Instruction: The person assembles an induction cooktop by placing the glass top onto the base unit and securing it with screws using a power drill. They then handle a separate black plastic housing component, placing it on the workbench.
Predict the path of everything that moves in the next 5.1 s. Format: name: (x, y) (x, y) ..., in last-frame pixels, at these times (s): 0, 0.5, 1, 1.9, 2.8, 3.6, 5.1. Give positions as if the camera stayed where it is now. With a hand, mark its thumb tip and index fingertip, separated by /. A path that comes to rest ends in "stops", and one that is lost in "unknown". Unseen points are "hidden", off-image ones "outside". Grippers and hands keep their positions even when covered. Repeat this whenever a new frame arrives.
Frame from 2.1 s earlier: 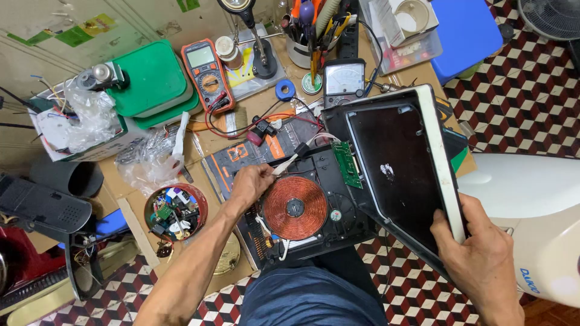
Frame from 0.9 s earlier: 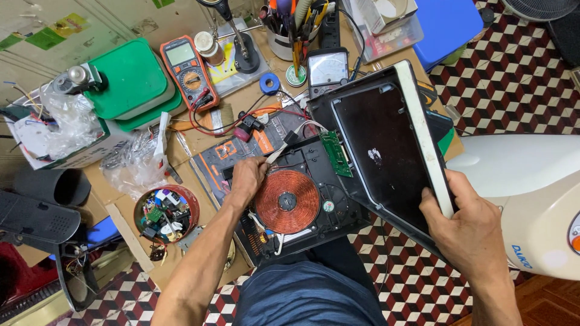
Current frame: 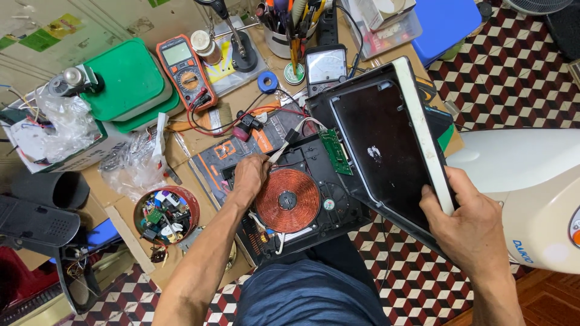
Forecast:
left hand: (267, 164)/(268, 159) (267, 163)/(267, 158) (265, 166)/(266, 163) (266, 169)/(266, 164) (267, 164)/(268, 159) (267, 161)/(267, 160) (289, 180)/(278, 168)
right hand: (424, 191)/(430, 179) (426, 191)/(428, 179) (427, 191)/(428, 179) (418, 198)/(424, 185) (419, 194)/(421, 181) (422, 187)/(425, 179) (416, 200)/(419, 196)

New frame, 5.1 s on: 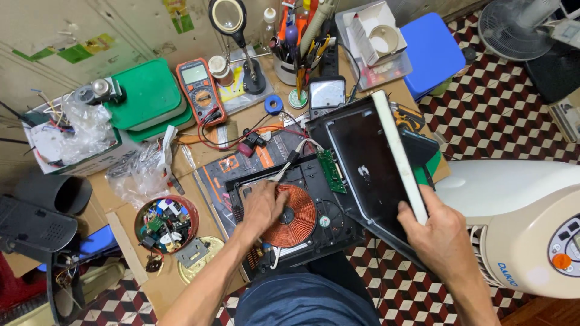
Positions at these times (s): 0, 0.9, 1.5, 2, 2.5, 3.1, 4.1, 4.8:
black glass cooktop top with cream panel: (373, 174) (276, 203) (295, 228) (299, 217) (300, 211) (296, 212) (288, 209) (298, 216)
left hand: (286, 194)/(276, 183) (217, 209)/(214, 199) (246, 229)/(231, 230) (247, 216)/(237, 213) (243, 216)/(235, 214) (243, 245)/(243, 246) (242, 263)/(245, 270) (231, 211)/(239, 216)
right hand: (401, 211)/(404, 208) (326, 171)/(337, 165) (356, 209)/(362, 206) (354, 196)/(365, 195) (353, 196)/(358, 194) (358, 206)/(358, 206) (360, 233)/(357, 235) (349, 211)/(348, 207)

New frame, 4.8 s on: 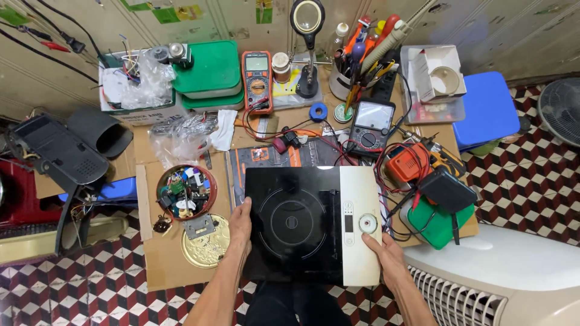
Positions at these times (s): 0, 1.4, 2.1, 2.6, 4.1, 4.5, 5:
black plastic cooktop base unit: hidden (293, 262) (300, 226) (297, 221) (300, 218) stops
left hand: (247, 201)/(252, 208) (246, 267)/(249, 273) (256, 244)/(245, 236) (267, 207)/(244, 201) (258, 177)/(254, 171) (259, 177)/(255, 172) (245, 172)/(248, 166)
right hand: (364, 234)/(363, 230) outside/(315, 316) (324, 286)/(321, 258) (325, 196)/(342, 185) (328, 172)/(331, 164) (328, 171)/(330, 162) (325, 167)/(327, 160)

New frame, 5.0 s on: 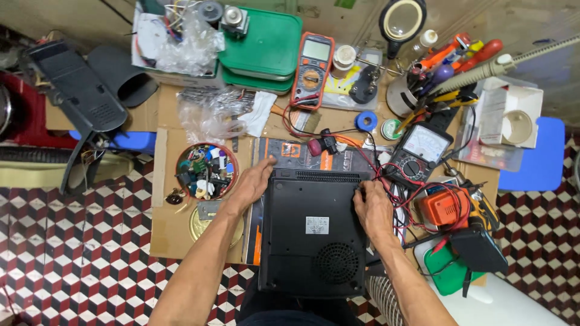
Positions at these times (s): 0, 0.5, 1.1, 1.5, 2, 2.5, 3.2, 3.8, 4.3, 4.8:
black plastic cooktop base unit: (315, 234) (313, 228) (317, 214) (319, 218) (316, 226) (316, 222) (316, 213) (305, 235) (311, 247) (307, 243)
left hand: (270, 168)/(273, 161) (273, 276)/(253, 262) (276, 280)/(251, 270) (276, 281)/(262, 273) (274, 285)/(267, 279) (272, 281)/(263, 277) (261, 273)/(268, 268) (268, 270)/(249, 265) (282, 236)/(254, 224) (276, 228)/(256, 218)
right hand: (358, 193)/(362, 185) (355, 188)/(360, 179) (379, 253)/(383, 246) (364, 270)/(374, 271) (355, 291)/(358, 281) (355, 283)/(360, 273) (367, 273)/(362, 272) (350, 282)/(352, 288) (361, 258)/(371, 248) (350, 234)/(357, 233)

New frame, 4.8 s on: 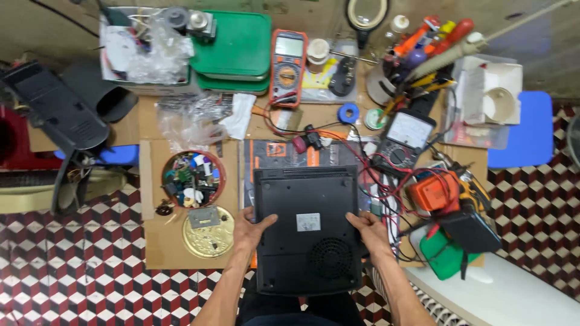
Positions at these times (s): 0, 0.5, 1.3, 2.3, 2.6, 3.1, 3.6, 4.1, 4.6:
black plastic cooktop base unit: (307, 230) (305, 216) (303, 203) stops
yellow and black cordless drill: (471, 208) (471, 208) (471, 208) (471, 208) (471, 208) (471, 208) (475, 207) outside outside
small metal screws: hidden hidden hidden hidden hidden hidden (321, 238) (338, 226) (320, 221)
left hand: (274, 217)/(255, 210) (269, 198)/(252, 192) (206, 247)/(204, 248) (195, 225)/(193, 226) (221, 228)/(223, 222) (285, 243)/(291, 234) (312, 240)/(321, 239) (332, 226)/(337, 222) (311, 220)/(318, 220)
right hand: (349, 217)/(357, 216) (349, 199)/(351, 207) (315, 243)/(331, 216) (316, 252)/(326, 221) (325, 255)/(342, 228) (522, 260)/(516, 260) (459, 190)/(450, 196) (534, 252)/(533, 253) outside/(576, 282)

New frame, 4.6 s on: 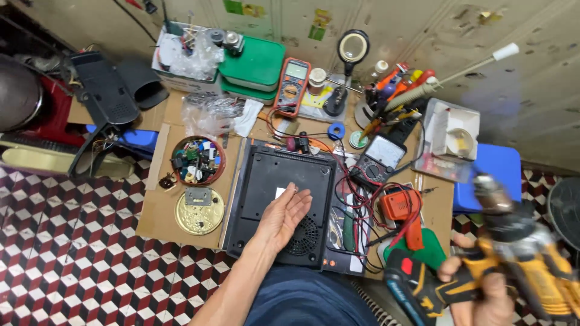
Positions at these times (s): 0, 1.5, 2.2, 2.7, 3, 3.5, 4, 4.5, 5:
yellow and black cordless drill: (494, 267) (293, 195) (258, 158) (254, 138) (256, 132) (257, 126) (258, 124) (257, 121) (264, 123)
small metal screws: (297, 190) (258, 158) (260, 152) hidden hidden hidden hidden hidden hidden
left hand: (290, 186)/(296, 191) (253, 150)/(260, 158) (257, 160)/(261, 155) (253, 157)/(252, 146) (252, 153)/(252, 150) (253, 185)/(243, 172) (255, 184)/(246, 171) stops
right hand: (497, 276)/(479, 241) (296, 205)/(296, 194) (263, 170)/(267, 148) (249, 155)/(260, 145) (248, 148)/(265, 143) (251, 144)/(264, 137) (255, 143)/(263, 135) (258, 139)/(265, 134) (265, 141)/(275, 136)

